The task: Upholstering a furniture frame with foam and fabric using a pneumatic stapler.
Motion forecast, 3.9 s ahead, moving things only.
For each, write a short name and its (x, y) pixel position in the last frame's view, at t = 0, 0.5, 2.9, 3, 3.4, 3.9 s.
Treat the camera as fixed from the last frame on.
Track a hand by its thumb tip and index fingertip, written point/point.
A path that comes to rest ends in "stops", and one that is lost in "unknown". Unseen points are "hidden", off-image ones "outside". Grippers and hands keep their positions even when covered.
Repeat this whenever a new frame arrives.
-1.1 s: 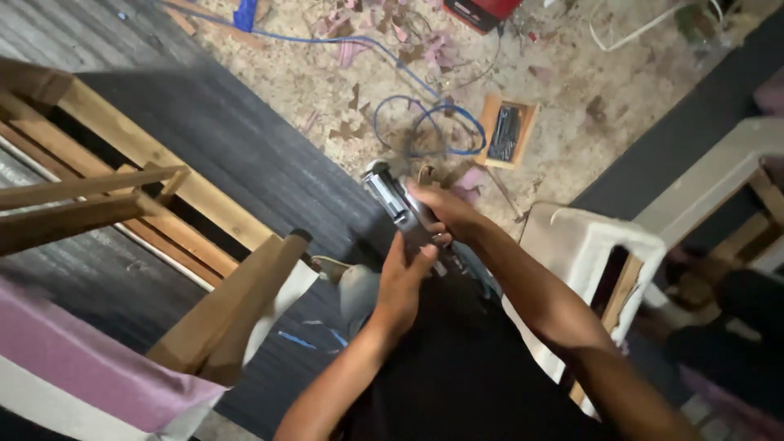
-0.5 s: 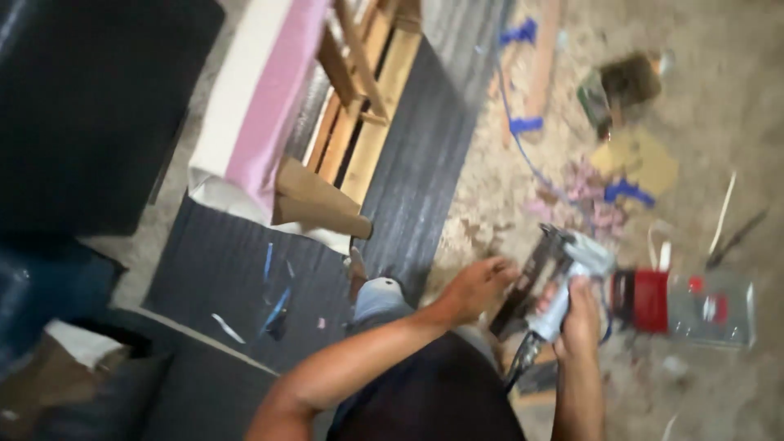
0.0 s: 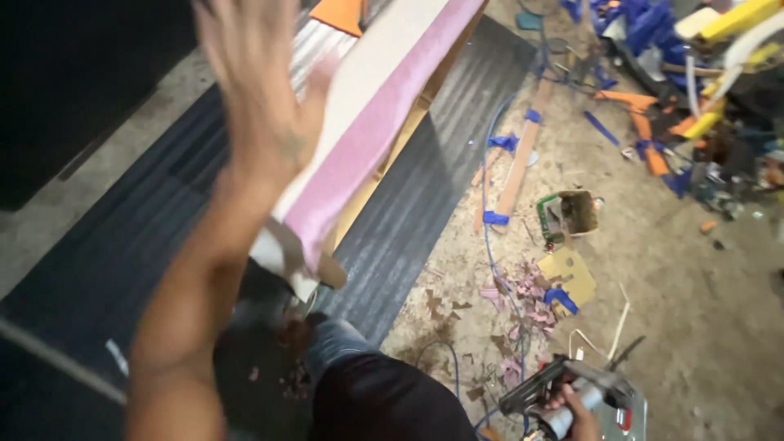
gray pneumatic stapler: (566, 392) (423, 378) hidden hidden (427, 264) (413, 159)
left hand: (343, 67)/(302, 0) (385, 166)/(387, 134) (399, 174)/(406, 157) (385, 200)/(391, 183) (363, 224)/(367, 221) (376, 72)/(365, 53)
right hand: (566, 386)/(558, 396) (416, 390)/(418, 392) unknown

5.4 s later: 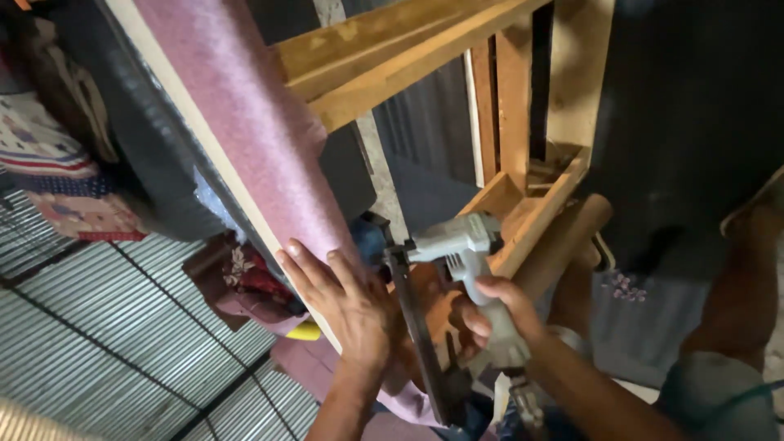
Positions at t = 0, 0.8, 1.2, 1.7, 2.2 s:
gray pneumatic stapler: (456, 279) (465, 248) (412, 284) (419, 274) (466, 281)
left hand: (369, 273)/(329, 246) (379, 277)/(327, 255) (305, 295)/(276, 258) (370, 311)/(330, 287) (375, 291)/(350, 282)
right hand: (482, 279)/(445, 291) (456, 284)/(439, 258) (389, 319)/(398, 304) (395, 313)/(399, 303) (467, 293)/(440, 294)

